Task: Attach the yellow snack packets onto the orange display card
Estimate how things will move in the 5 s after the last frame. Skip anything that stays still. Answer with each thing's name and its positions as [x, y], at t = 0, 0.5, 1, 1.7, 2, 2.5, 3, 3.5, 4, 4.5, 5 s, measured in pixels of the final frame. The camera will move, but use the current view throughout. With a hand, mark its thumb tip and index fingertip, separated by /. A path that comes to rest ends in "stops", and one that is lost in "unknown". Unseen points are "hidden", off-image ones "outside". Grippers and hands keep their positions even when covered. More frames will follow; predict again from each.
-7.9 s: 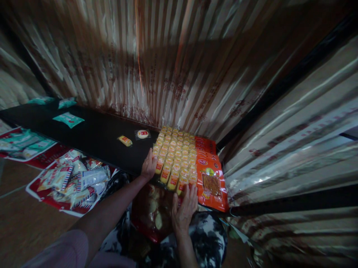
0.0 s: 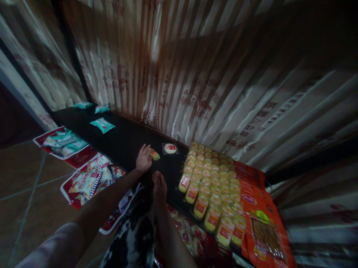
yellow oblong snack packet: [154, 155] [157, 166] [160, 181] [172, 195] [175, 197] [179, 198] [185, 196] [188, 195] [189, 199] stops
left hand: [149, 157]/[154, 150] [154, 163]/[155, 160] [158, 183]/[157, 178] [166, 201]/[164, 199] [170, 203]/[168, 202] [174, 205]/[172, 203] unknown
right hand: [158, 174]/[154, 172] [162, 173]/[158, 172] [165, 189]/[160, 186] [175, 210]/[172, 202] [177, 212]/[175, 202] [180, 215]/[180, 204] [184, 214]/[184, 202] [184, 212]/[184, 200] [184, 217]/[185, 202] [186, 222]/[187, 206] [211, 230]/[222, 218]

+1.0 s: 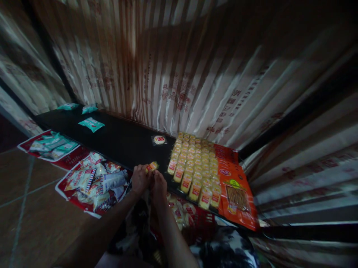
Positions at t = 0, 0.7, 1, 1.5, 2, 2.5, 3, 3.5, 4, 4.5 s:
yellow oblong snack packet: [151, 167] [162, 178] [164, 178] [168, 179] [173, 176] [175, 176] [176, 178] stops
left hand: [150, 170]/[148, 166] [158, 183]/[156, 183] [161, 185]/[159, 184] [164, 185]/[162, 184] unknown
right hand: [156, 173]/[152, 172] [165, 188]/[163, 183] [166, 189]/[165, 183] [169, 191]/[169, 183] [172, 189]/[172, 182] [171, 188]/[173, 180] [172, 192]/[173, 181] [174, 196]/[175, 183] [194, 198]/[203, 188] [188, 193]/[197, 183]

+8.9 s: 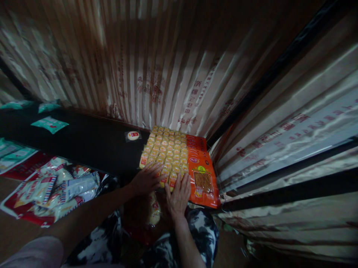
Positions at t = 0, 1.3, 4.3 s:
left hand: [160, 186]/[166, 176] [159, 185]/[166, 174] [148, 219]/[152, 210]

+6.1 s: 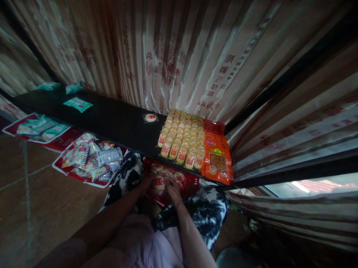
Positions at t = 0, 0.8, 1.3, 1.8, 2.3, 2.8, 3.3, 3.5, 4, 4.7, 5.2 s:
round cracker in clear wrapper: [160, 183] [161, 183] [162, 182] [161, 179] [161, 181] [162, 181] [161, 182] [161, 180] [160, 179] [154, 170] [149, 161]

